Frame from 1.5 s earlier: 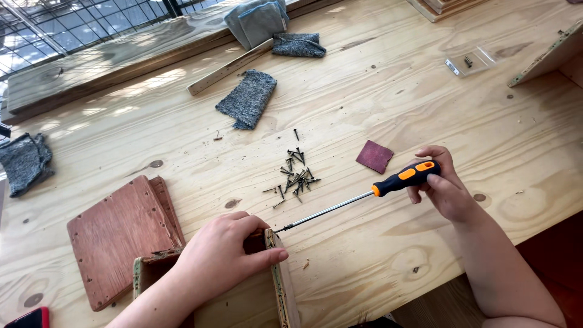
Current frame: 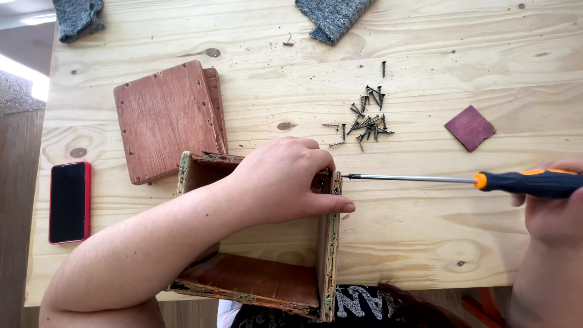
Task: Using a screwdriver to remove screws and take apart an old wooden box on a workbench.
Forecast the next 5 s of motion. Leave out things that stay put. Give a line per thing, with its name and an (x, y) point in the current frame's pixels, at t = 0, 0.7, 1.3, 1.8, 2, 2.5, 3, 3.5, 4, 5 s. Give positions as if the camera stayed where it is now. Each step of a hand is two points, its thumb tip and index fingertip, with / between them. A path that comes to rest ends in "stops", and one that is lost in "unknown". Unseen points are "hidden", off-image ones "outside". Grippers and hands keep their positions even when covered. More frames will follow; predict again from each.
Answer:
black and orange screwdriver: (481, 181) (478, 177) (476, 177) (472, 169) (476, 177) (465, 169) (465, 172) (459, 175) stops
small dark screw: (347, 176) (350, 174) (356, 171) (364, 169) (366, 168) (362, 169) (349, 173) (338, 175) (326, 175) (324, 171)
left hand: (353, 209)/(318, 182) (351, 218)/(316, 181) (350, 223)/(317, 179) (350, 243)/(322, 175) (351, 241)/(321, 177) (348, 241)/(317, 182) (347, 241)/(325, 169) (346, 239)/(330, 164) (345, 237)/(333, 165) (350, 233)/(337, 163)
right hand: (577, 191)/(548, 171) (571, 181)/(543, 166) (568, 180)/(538, 171) (548, 176)/(539, 157) (560, 183)/(528, 175) (548, 176)/(525, 159) (551, 165)/(527, 162) (540, 171)/(521, 162) (529, 181)/(525, 158) (548, 165)/(518, 171)

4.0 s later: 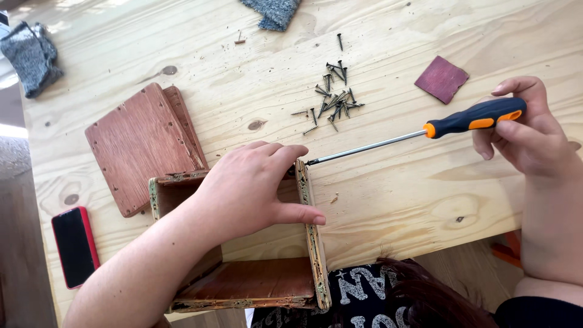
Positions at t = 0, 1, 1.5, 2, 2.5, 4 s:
black and orange screwdriver: (431, 130) (433, 134) (427, 128) (431, 130) (435, 128) (363, 184)
open wooden box: (241, 237) (245, 234) (245, 235) (246, 237) (251, 236) (220, 272)
left hand: (324, 223)/(302, 155) (328, 219)/(306, 151) (329, 219)/(306, 150) (330, 220)/(309, 145) (329, 216)/(309, 147) (177, 138)/(199, 146)
right hand: (507, 121)/(499, 98) (522, 101)/(497, 112) (493, 108)/(481, 103) (505, 95)/(478, 101) (517, 98)/(496, 106) (382, 249)/(378, 205)

